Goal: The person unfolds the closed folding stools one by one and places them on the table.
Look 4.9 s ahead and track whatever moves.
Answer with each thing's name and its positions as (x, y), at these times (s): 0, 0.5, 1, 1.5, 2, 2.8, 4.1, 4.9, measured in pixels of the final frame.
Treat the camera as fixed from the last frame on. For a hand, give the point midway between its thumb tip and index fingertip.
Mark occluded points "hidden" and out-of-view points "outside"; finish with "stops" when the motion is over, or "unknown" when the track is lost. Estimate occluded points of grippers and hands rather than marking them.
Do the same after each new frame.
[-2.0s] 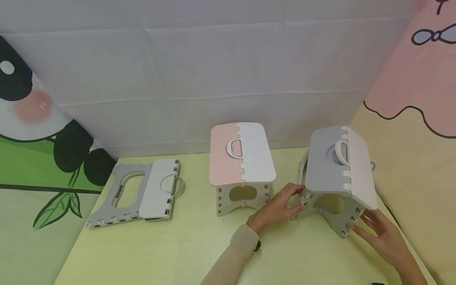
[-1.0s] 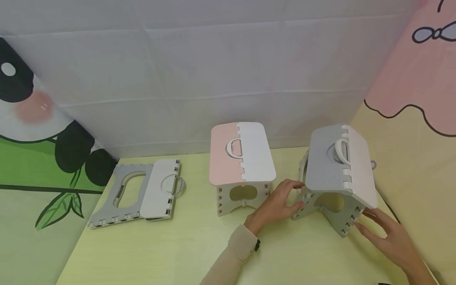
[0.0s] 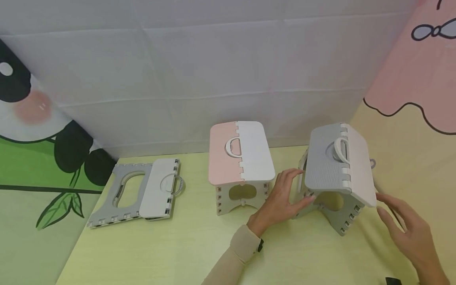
left hand: (301, 185) (308, 184) (315, 184) stops
right hand: (370, 202) (372, 195) (364, 192) (355, 194) (357, 201) (357, 200) (356, 195) (353, 194)

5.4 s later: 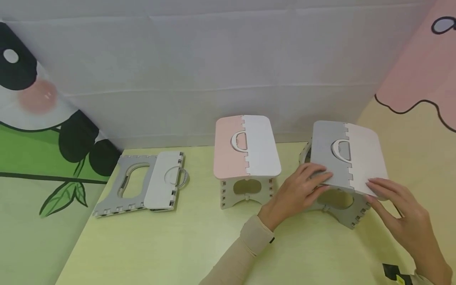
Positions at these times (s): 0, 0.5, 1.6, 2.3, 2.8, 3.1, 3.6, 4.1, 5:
left hand: (323, 181) (317, 182) (301, 192) (285, 200) (275, 204) (268, 205) (253, 208) (244, 209) (230, 210)
right hand: (361, 194) (356, 195) (326, 206) (307, 209) (294, 210) (289, 209) (278, 209) (271, 211) (256, 214)

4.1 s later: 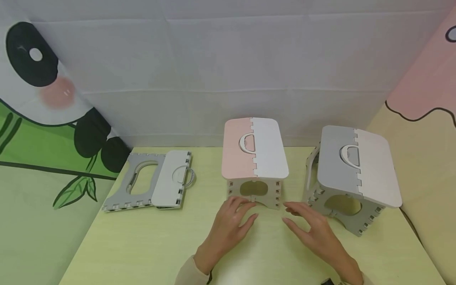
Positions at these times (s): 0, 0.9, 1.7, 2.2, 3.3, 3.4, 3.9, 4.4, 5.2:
left hand: (250, 210) (236, 211) (221, 208) (213, 206) (200, 204) (199, 204) (192, 200) (188, 198) (179, 194)
right hand: (277, 213) (262, 215) (244, 216) (237, 215) (222, 215) (222, 214) (216, 212) (212, 210) (206, 203)

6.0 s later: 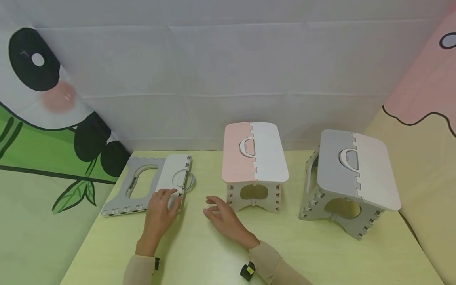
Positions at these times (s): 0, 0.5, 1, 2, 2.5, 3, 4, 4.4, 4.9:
left hand: (174, 194) (171, 193) (165, 192) (152, 193) (146, 195) (143, 197) (143, 200) stops
right hand: (199, 203) (197, 199) (197, 197) (195, 194) (193, 191) (190, 189) (189, 186) stops

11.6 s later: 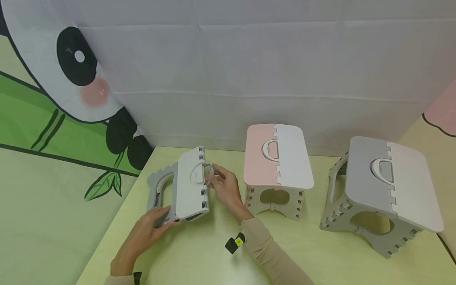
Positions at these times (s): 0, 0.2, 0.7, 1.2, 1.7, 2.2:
right hand: (205, 169) (204, 168) (204, 166) (202, 163) (199, 161) (195, 158)

